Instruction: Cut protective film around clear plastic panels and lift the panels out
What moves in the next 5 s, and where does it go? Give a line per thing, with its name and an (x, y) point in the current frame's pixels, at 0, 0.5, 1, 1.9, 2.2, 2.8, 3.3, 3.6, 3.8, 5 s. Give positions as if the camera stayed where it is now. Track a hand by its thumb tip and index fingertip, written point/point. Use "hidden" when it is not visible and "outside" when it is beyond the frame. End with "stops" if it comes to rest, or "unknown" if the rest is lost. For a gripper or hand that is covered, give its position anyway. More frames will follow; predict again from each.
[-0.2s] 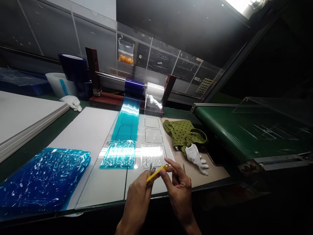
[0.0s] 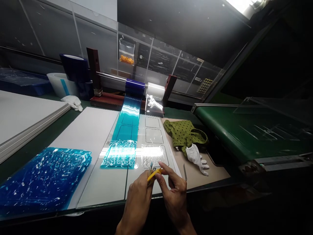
yellow blade case: (154, 174) (159, 172) (216, 165) hidden hidden hidden hidden hidden hidden hidden
metal utility knife: (151, 168) (151, 162) (183, 135) (194, 101) (189, 104) (174, 140) (175, 135) (175, 133) hidden hidden
green polka-dot bag: (184, 134) (184, 134) (191, 129) (196, 121) (197, 122) (188, 131) (187, 131) (188, 129) (186, 128) (184, 102)
left hand: (154, 175)/(157, 179) (161, 176)/(155, 168) (191, 138)/(183, 143) (203, 108)/(195, 110) (198, 110)/(190, 113) (175, 146)/(170, 144) unknown
right hand: (160, 174)/(159, 163) (165, 172)/(166, 169) (229, 169)/(224, 167) (190, 124)/(187, 124) (187, 133)/(184, 132) (182, 144)/(180, 143) (177, 147)/(175, 146) (182, 138)/(181, 140) (203, 131)/(204, 130) (190, 88)/(190, 89)

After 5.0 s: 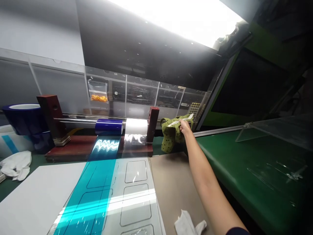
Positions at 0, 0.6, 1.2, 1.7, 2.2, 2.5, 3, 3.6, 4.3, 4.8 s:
green polka-dot bag: (175, 133) (166, 142) stops
right hand: (177, 117)/(177, 118) (169, 151)/(170, 149) outside outside outside outside unknown

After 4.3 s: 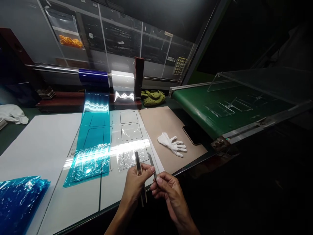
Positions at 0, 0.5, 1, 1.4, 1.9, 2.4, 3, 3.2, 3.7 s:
metal utility knife: (140, 178) (130, 168) (122, 165) (123, 167) (132, 177) (117, 201) (89, 191) (93, 184) (107, 184)
thin knife blade: (153, 167) (150, 178) (139, 193) (139, 195) (140, 197) hidden hidden hidden hidden
black knife end cap: (131, 170) (131, 170) (131, 170) (131, 170) (131, 170) (131, 170) (131, 170) (125, 189) (122, 201)
left hand: (156, 166)/(152, 171) (124, 155)/(134, 153) (112, 154)/(122, 146) (116, 150)/(127, 142) (126, 156)/(135, 147) (110, 187)/(124, 173) (75, 180)/(89, 167) (80, 173)/(95, 161) (98, 168)/(111, 160)
right hand: (156, 177)/(154, 183) (156, 189)/(159, 198) (147, 206)/(149, 213) (146, 205)/(149, 213) (144, 211)/(139, 199) (127, 221)/(128, 225) (136, 169)/(129, 171) (123, 195)/(126, 189) (115, 213)/(122, 196)

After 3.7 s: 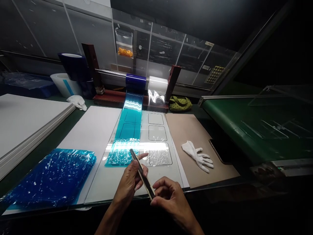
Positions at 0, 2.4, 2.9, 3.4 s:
metal utility knife: (142, 174) (128, 174) (145, 169) (147, 168)
crumpled white cloth: (77, 102) (145, 151) (154, 156) (165, 145)
left hand: (139, 158)/(144, 154) (132, 160)/(139, 149) (149, 155)/(155, 150) (152, 167)/(153, 152)
right hand: (149, 203)/(153, 191) (143, 140)/(140, 150) (151, 145)/(148, 158) (168, 132)/(163, 137)

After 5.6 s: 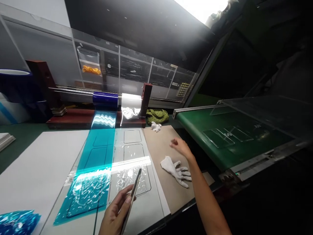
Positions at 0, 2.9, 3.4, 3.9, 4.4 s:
metal utility knife: (132, 199) (170, 183) (170, 183) (170, 183) (167, 174)
white fabric glove: (176, 171) (86, 176) (79, 191) hidden hidden
right hand: (170, 139)/(171, 141) outside outside (161, 185)/(157, 182) (172, 179)/(167, 173)

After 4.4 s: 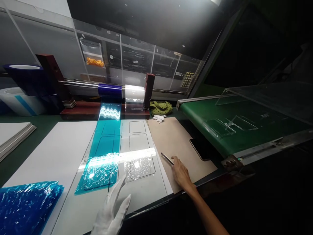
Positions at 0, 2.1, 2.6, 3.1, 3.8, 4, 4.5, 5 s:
metal utility knife: (169, 161) (181, 160) stops
clear plastic twin panel: (230, 124) (233, 123) (221, 99) hidden hidden outside (141, 101) (131, 161)
right hand: (174, 165)/(170, 160) (234, 122)/(235, 120) (226, 94)/(219, 98) unknown

